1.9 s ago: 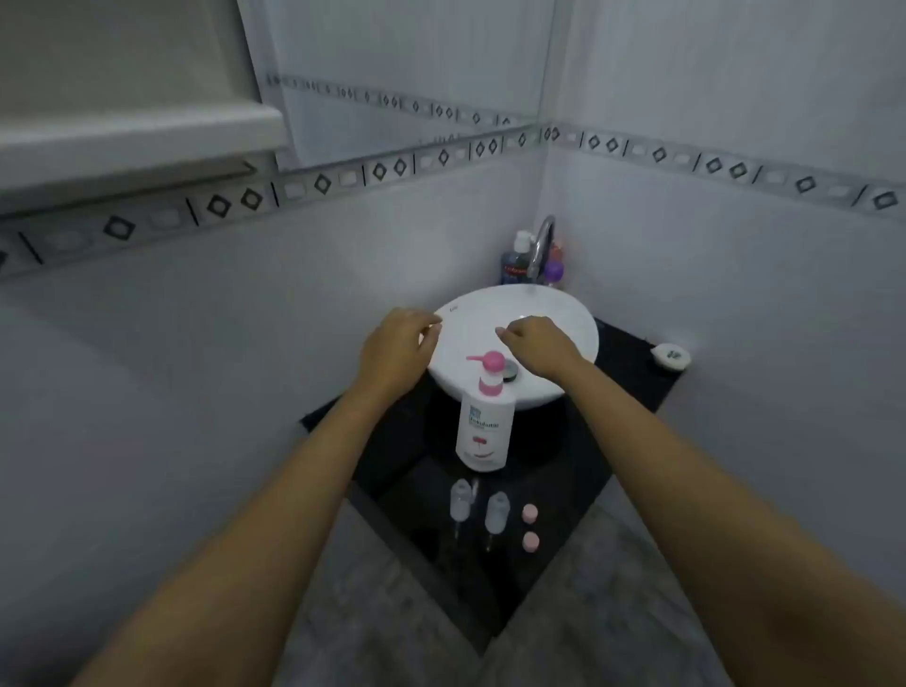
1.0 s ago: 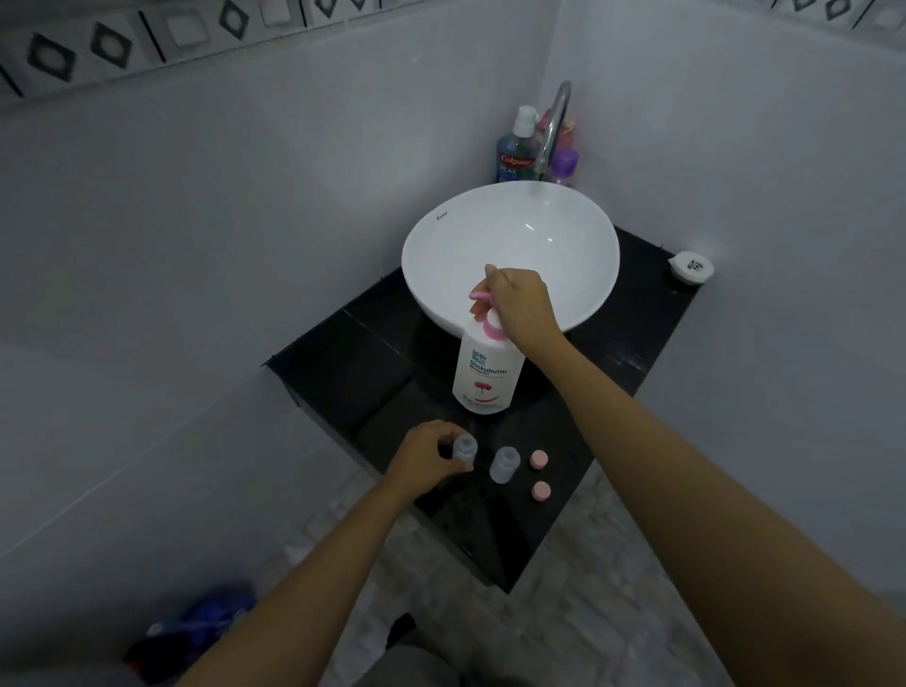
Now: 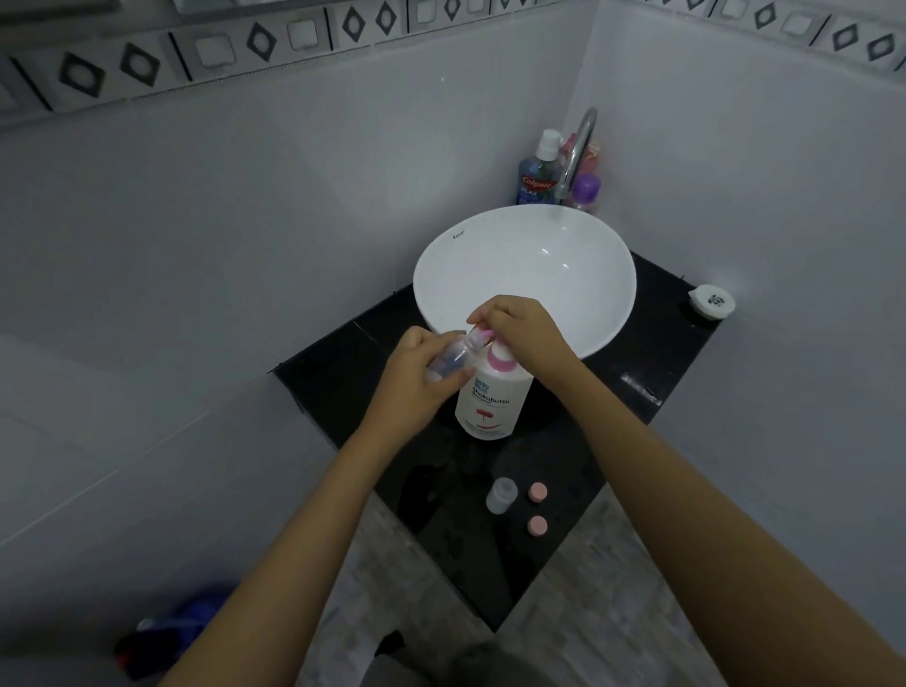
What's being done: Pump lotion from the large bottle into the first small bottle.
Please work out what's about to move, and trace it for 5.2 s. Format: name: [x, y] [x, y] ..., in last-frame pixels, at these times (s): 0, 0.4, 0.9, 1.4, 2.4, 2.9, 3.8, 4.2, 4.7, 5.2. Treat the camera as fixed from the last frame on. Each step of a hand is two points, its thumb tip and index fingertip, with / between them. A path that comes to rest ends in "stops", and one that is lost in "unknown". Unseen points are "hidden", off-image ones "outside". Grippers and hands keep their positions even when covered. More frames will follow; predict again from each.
right hand: [494, 315]/[473, 322] [493, 293]/[472, 321] [498, 306]/[472, 331] [495, 296]/[472, 316] [494, 292]/[474, 311] [493, 291]/[474, 309] [494, 305]/[472, 320] stops

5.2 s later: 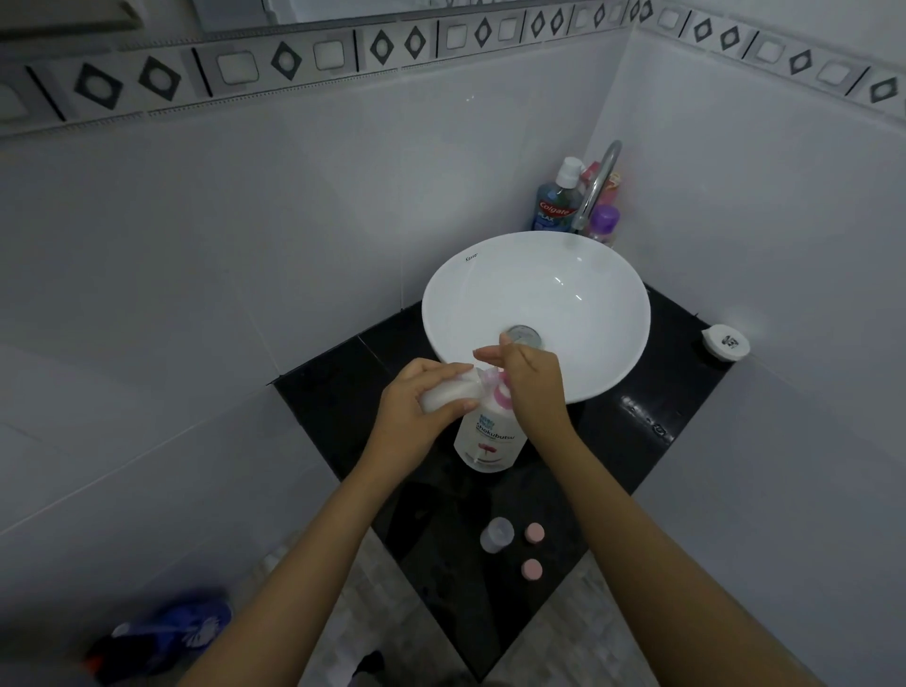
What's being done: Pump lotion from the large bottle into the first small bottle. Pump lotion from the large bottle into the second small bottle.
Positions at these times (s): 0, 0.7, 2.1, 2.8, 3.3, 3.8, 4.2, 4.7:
small clear plastic bottle: [452, 392] [450, 385] [458, 527] stops
small clear plastic bottle: [495, 535] [495, 535] [495, 535] [499, 537] [460, 447] [449, 391] [454, 382] [451, 379]
left hand: [474, 400]/[469, 362] [465, 392]/[458, 359] [466, 541]/[463, 520] [505, 547]/[500, 517] [476, 452]/[464, 433] [469, 396]/[457, 367] [475, 387]/[467, 354] [474, 389]/[470, 353]
right hand: [505, 339]/[477, 355] [507, 335]/[482, 349] [497, 338]/[479, 364] [499, 339]/[479, 366] [498, 329]/[489, 340] [496, 342]/[481, 359] [507, 329]/[480, 351] [508, 323]/[488, 339]

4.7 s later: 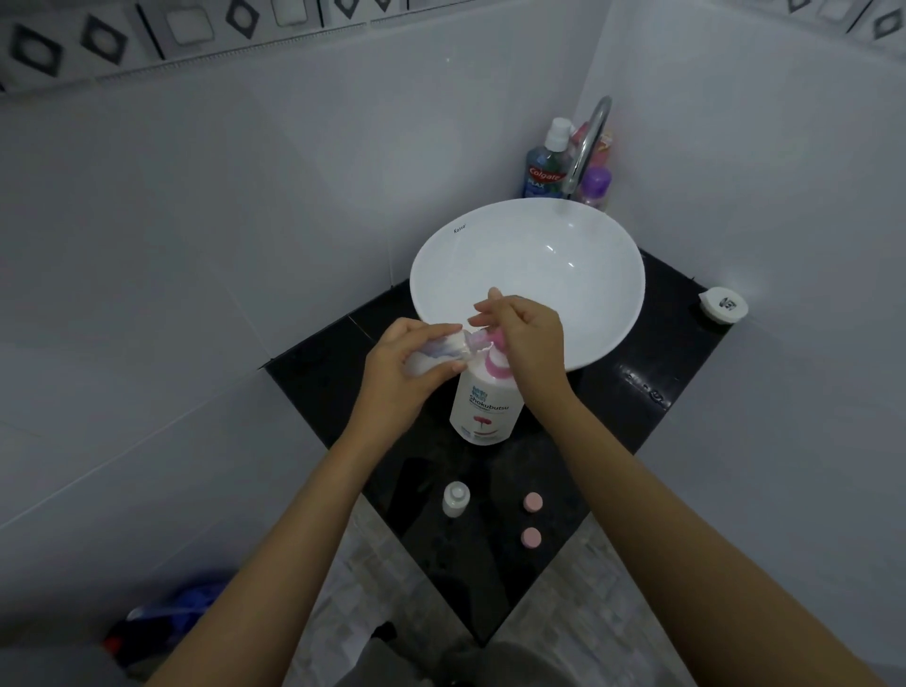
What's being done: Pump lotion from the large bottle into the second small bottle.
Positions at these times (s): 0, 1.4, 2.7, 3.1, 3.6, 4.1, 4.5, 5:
right hand: [495, 291]/[476, 310] [503, 314]/[472, 324] [493, 312]/[475, 313] [494, 322]/[464, 326] [504, 319]/[473, 326] [498, 313]/[468, 325] [498, 309]/[471, 317] [498, 305]/[473, 319]

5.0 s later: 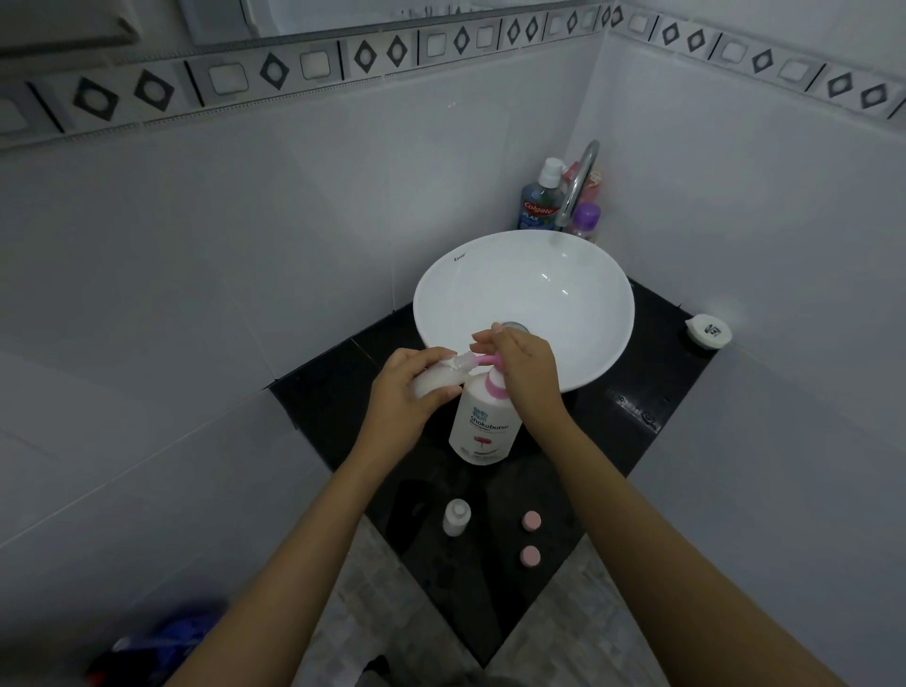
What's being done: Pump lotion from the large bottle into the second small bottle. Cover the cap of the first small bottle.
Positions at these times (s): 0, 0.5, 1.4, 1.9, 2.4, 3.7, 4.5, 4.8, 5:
small clear plastic bottle: [443, 374] [441, 380] [445, 396] [455, 421] [462, 479] [489, 498] [492, 490] stops
small pink screw cap: [531, 520] [531, 520] [531, 520] [531, 520] [533, 520] [536, 496] [544, 485] stops
left hand: [457, 383]/[453, 349] [455, 390]/[450, 357] [459, 403]/[454, 372] [469, 429]/[466, 397] [477, 488]/[472, 454] [508, 506]/[516, 469] [510, 495]/[515, 458] stops
right hand: [499, 327]/[475, 341] [499, 327]/[475, 342] [511, 329]/[499, 335] [543, 353]/[525, 358] [514, 510]/[540, 506] [534, 480]/[530, 467] [539, 480]/[536, 460] [543, 471]/[540, 456] [543, 458]/[543, 475]

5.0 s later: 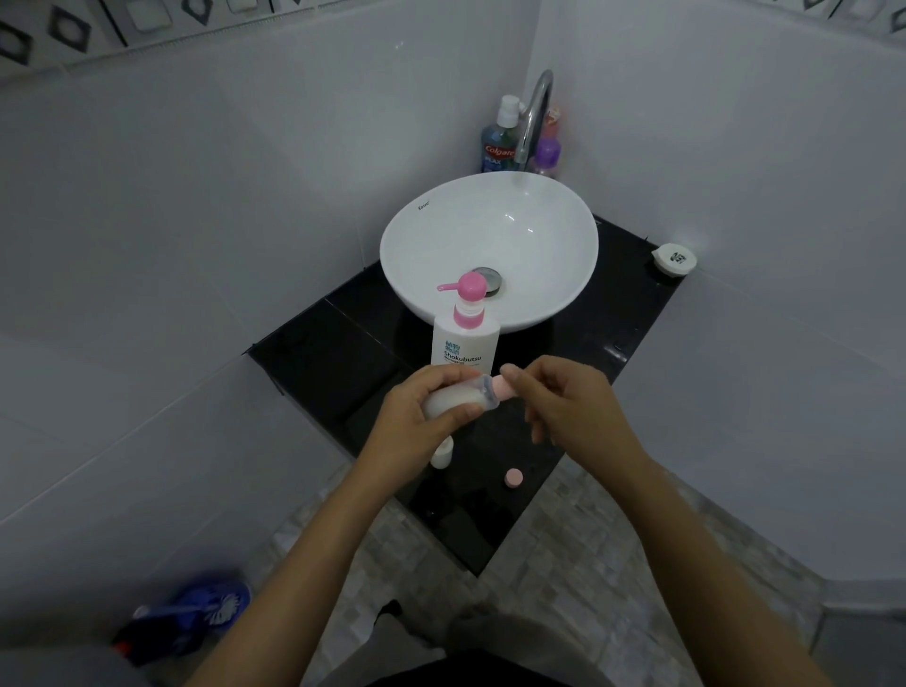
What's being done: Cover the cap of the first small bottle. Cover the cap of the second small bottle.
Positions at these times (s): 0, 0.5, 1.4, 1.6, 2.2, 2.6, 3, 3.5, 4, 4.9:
small clear plastic bottle: [442, 453] [442, 453] [442, 453] [442, 453] [442, 453] [440, 449] [418, 430] [430, 413] [445, 404] [448, 409]
small clear plastic bottle: [460, 398] [459, 393] [481, 413] [473, 441] [463, 448] stops
small pink screw cap: [504, 387] [504, 383] [500, 398] [480, 425] [470, 437] stops
small pink screw cap: [512, 477] [512, 477] [512, 477] [512, 477] [512, 477] [512, 477] [512, 477] [503, 377] [493, 380] [501, 392]
left hand: [478, 403]/[481, 370] [478, 401]/[481, 368] [456, 414]/[449, 371] [425, 427]/[423, 397] [430, 462]/[422, 425] [446, 466]/[447, 436] [423, 439]/[420, 414] [428, 411]/[438, 384] [456, 399]/[470, 374] [460, 401]/[468, 381]
right hand: [505, 367]/[508, 385] [502, 381]/[497, 376] [498, 395]/[496, 383] [482, 426]/[478, 414] [471, 440]/[468, 414] [507, 450]/[516, 421] [505, 480]/[512, 465] [507, 381]/[500, 364] [504, 388]/[487, 360] [498, 369]/[500, 396]

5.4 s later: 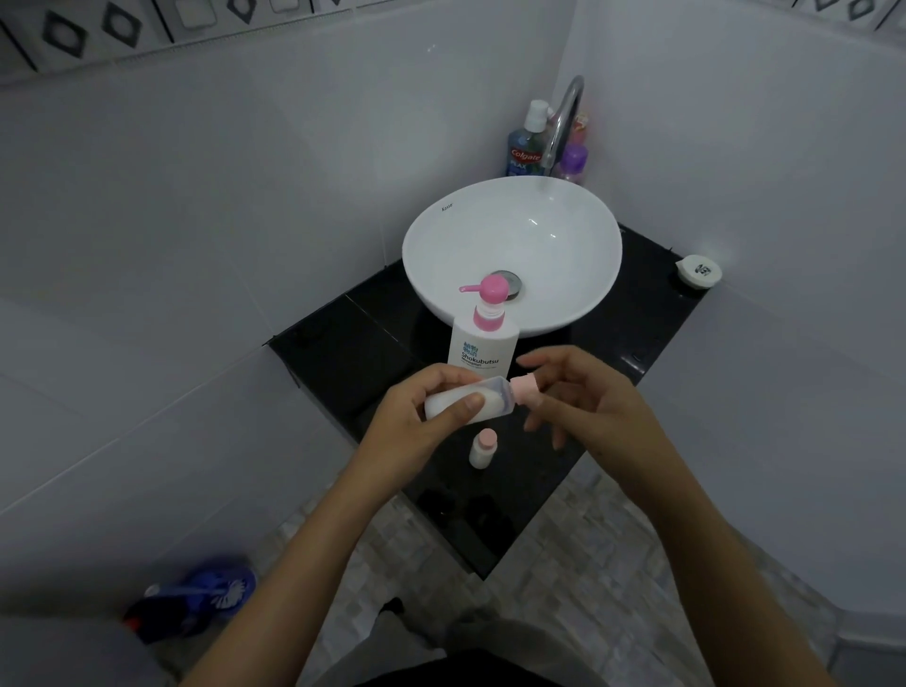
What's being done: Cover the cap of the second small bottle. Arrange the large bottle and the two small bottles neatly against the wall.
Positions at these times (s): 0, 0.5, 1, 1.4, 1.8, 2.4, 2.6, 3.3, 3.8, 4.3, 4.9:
large white lotion bottle with pink pump: [483, 356] [483, 356] [483, 356] [483, 356] [483, 356] [483, 356] [483, 356] [483, 356] [483, 356] [476, 346] [322, 301]
small clear plastic bottle: [470, 402] [471, 400] [465, 399] [462, 396] [466, 400] [446, 433] [440, 445] [446, 451] stops
small pink screw cap: [524, 388] [523, 391] [519, 387] [514, 381] [521, 389] [455, 412] [442, 427] [448, 435] stops
left hand: [480, 395]/[488, 378] [481, 394]/[488, 379] [479, 394]/[484, 377] [472, 387]/[482, 374] [480, 399]/[484, 377] [462, 448]/[458, 408] [452, 459]/[445, 422] [433, 472]/[436, 421] [459, 355]/[455, 311] [465, 354]/[464, 321] [324, 309]/[302, 290]
right hand: [523, 392]/[516, 370] [522, 375]/[519, 393] [517, 388]/[504, 384] [515, 380]/[504, 373] [520, 389]/[504, 384] [516, 393]/[513, 373] [538, 387]/[528, 385] [544, 402]/[539, 397] [507, 368]/[519, 330] [493, 355]/[493, 329] [346, 296]/[328, 270]

